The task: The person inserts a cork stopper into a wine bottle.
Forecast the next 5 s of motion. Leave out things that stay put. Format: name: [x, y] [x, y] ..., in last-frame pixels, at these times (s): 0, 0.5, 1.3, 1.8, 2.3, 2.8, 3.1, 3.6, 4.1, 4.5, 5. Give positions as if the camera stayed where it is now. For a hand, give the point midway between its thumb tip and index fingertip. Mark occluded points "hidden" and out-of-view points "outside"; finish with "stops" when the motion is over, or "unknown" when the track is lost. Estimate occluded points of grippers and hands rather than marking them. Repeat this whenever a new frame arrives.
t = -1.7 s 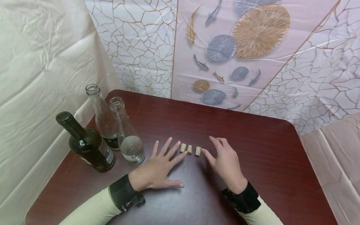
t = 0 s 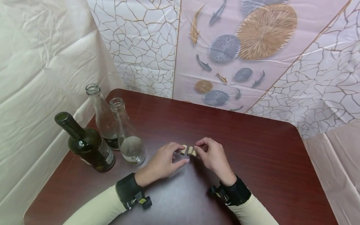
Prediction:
tan cork stopper: [195, 152] [190, 152] [189, 151] [187, 153] [187, 154] [187, 154] [186, 154] [186, 155] [185, 157] stops
left hand: [190, 154] [194, 151] [191, 151] [190, 153] [190, 154] [190, 155] [183, 150] [138, 130] [123, 117] [128, 120] [133, 122]
right hand: [199, 146] [195, 147] [199, 146] [196, 149] [192, 153] stops

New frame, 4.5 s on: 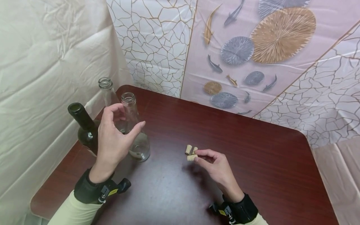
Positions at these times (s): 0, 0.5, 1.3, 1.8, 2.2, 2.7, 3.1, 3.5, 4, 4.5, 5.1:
tan cork stopper: [192, 157] [194, 159] [197, 158] [197, 157] [194, 147] [193, 139] [192, 132] [190, 120] [191, 103] [188, 92] [176, 94]
clear glass bottle with white label: [135, 128] [138, 129] [163, 131] [172, 130] stops
left hand: [138, 116] [143, 118] [171, 120] [181, 120] stops
right hand: [198, 155] [199, 155] [203, 154] [202, 153] [198, 145] [197, 137] [195, 129] [194, 117] [194, 99] [190, 87] [178, 89]

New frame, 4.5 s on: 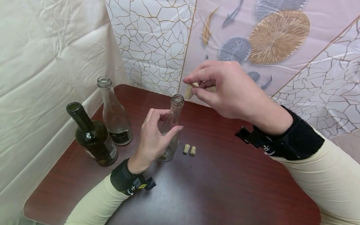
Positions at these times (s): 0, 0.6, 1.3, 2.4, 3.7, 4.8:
tan cork stopper: [190, 91] [179, 93] stops
right hand: [192, 87] [180, 88] [177, 93] [177, 93] [181, 93] [181, 94]

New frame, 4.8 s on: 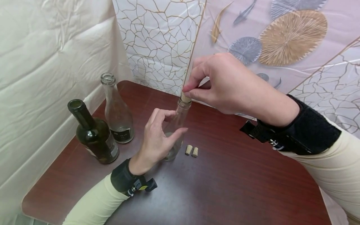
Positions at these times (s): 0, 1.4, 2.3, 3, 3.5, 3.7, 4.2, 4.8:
tan cork stopper: [186, 96] [191, 83] [193, 76] stops
clear glass bottle with white label: [176, 131] [179, 121] [181, 114] stops
left hand: [185, 122] [189, 111] [185, 110] [174, 148] [172, 149] stops
right hand: [190, 95] [233, 114] [234, 126] [221, 143] [217, 144] [213, 144] [199, 149] [199, 152]

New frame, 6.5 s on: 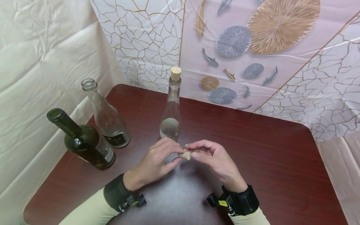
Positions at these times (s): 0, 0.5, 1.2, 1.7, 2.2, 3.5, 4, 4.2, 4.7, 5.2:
dark green wine bottle: [84, 141] [84, 141] [84, 141] [84, 141] [84, 141] [86, 141] [87, 141] [89, 142] [101, 144] [111, 146]
left hand: [186, 154] [184, 154] [183, 154] [183, 155] [181, 153] [68, 119] [71, 119] [73, 120] [88, 123] [101, 127]
right hand: [194, 151] [191, 154] [187, 155] [188, 155] [188, 155] [189, 153] [189, 152] stops

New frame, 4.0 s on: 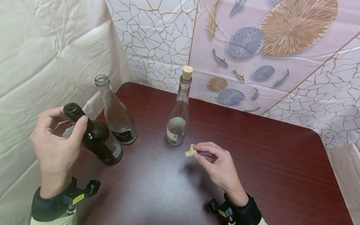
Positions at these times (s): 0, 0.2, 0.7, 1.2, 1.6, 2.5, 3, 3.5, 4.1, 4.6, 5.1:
tan cork stopper: [191, 153] [191, 153] [192, 153] [193, 153] [195, 152] [197, 152] [199, 151] [201, 150] [205, 148] [196, 134] [186, 128]
dark green wine bottle: [97, 137] [99, 137] [110, 140] [120, 142] [128, 144] [154, 149] [166, 151] [172, 151] [171, 152] stops
left hand: [84, 114] [86, 115] [100, 119] [112, 123] [122, 124] [156, 130] [171, 133] [179, 134] [180, 136] stops
right hand: [197, 152] [198, 151] [198, 151] [200, 151] [201, 151] [203, 150] [205, 149] [207, 148] [210, 145] [201, 132] [190, 126]

